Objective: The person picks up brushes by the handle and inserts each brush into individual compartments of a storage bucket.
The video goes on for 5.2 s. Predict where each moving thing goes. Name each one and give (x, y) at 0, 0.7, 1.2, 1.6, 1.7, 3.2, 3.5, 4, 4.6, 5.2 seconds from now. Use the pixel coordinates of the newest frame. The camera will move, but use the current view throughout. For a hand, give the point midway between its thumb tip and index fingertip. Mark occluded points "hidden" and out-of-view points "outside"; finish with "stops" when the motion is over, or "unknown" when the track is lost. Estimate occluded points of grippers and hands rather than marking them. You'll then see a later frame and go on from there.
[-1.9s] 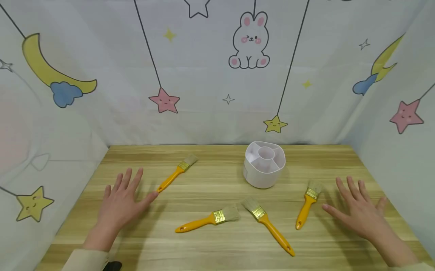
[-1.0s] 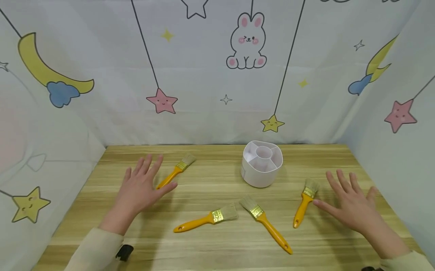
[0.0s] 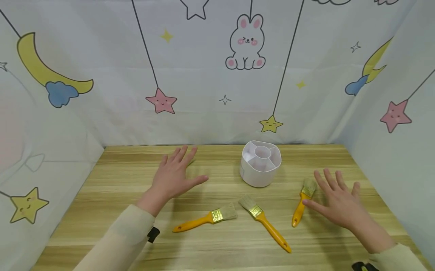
right hand: (303, 184) (297, 189) (294, 191) (295, 192) unknown

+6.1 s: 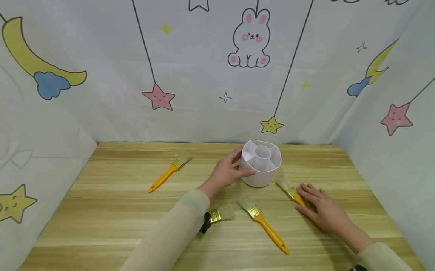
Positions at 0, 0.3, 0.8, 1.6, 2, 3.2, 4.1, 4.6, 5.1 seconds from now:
paintbrush with orange handle: (301, 202) (301, 202) (300, 200) (299, 197) (299, 195) (294, 163) (268, 139) (264, 139) (263, 131)
right hand: (291, 196) (292, 197) (291, 196) (290, 195) (292, 193) (288, 163) (265, 140) (261, 138) (258, 130)

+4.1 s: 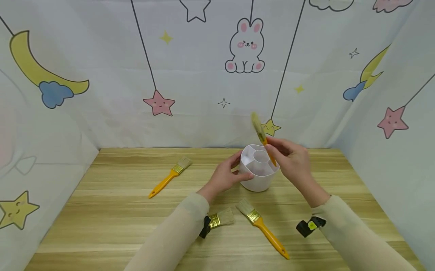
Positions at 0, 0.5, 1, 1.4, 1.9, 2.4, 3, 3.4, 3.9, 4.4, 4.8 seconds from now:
paintbrush with orange handle: (265, 142) (261, 142) (260, 134) (258, 139) (258, 146) (254, 150) (254, 153) (254, 153) (256, 154) (259, 156) (259, 157)
right hand: (262, 143) (258, 142) (256, 134) (254, 139) (254, 145) (249, 150) (249, 152) (249, 153) (251, 154) (254, 154) (260, 154)

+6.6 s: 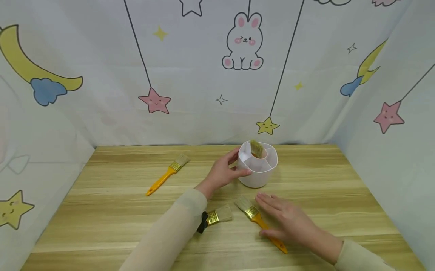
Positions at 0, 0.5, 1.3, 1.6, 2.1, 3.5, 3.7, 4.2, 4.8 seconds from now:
paintbrush with orange handle: (260, 222) (261, 223) (265, 215) (269, 215) (269, 215) (277, 202) (282, 195) (280, 177) (269, 161)
right hand: (253, 214) (252, 222) (259, 214) (259, 209) (258, 208) (266, 200) (274, 193) (271, 176) (264, 160)

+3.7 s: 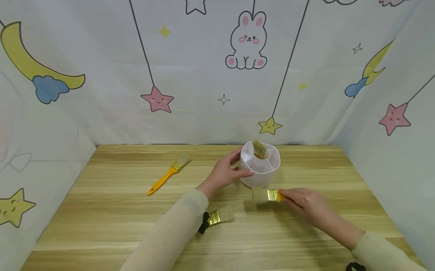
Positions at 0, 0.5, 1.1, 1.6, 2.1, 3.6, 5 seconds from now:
paintbrush with orange handle: (284, 196) (283, 179) (272, 162) (263, 152) (260, 144) (258, 152) (253, 158)
right hand: (276, 194) (274, 177) (266, 161) (259, 151) (255, 143) (252, 151) (247, 157)

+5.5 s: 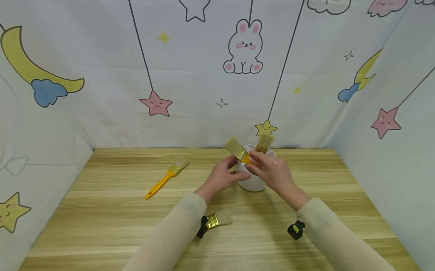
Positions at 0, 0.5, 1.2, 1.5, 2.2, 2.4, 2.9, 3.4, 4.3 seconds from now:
left hand: (242, 163) (242, 163) (242, 163) (242, 163) (242, 163) (242, 163) (242, 163) (238, 162) (227, 164)
right hand: (245, 160) (244, 161) (248, 160) (252, 159) (263, 164) (265, 165) (271, 166) (270, 161) (263, 161)

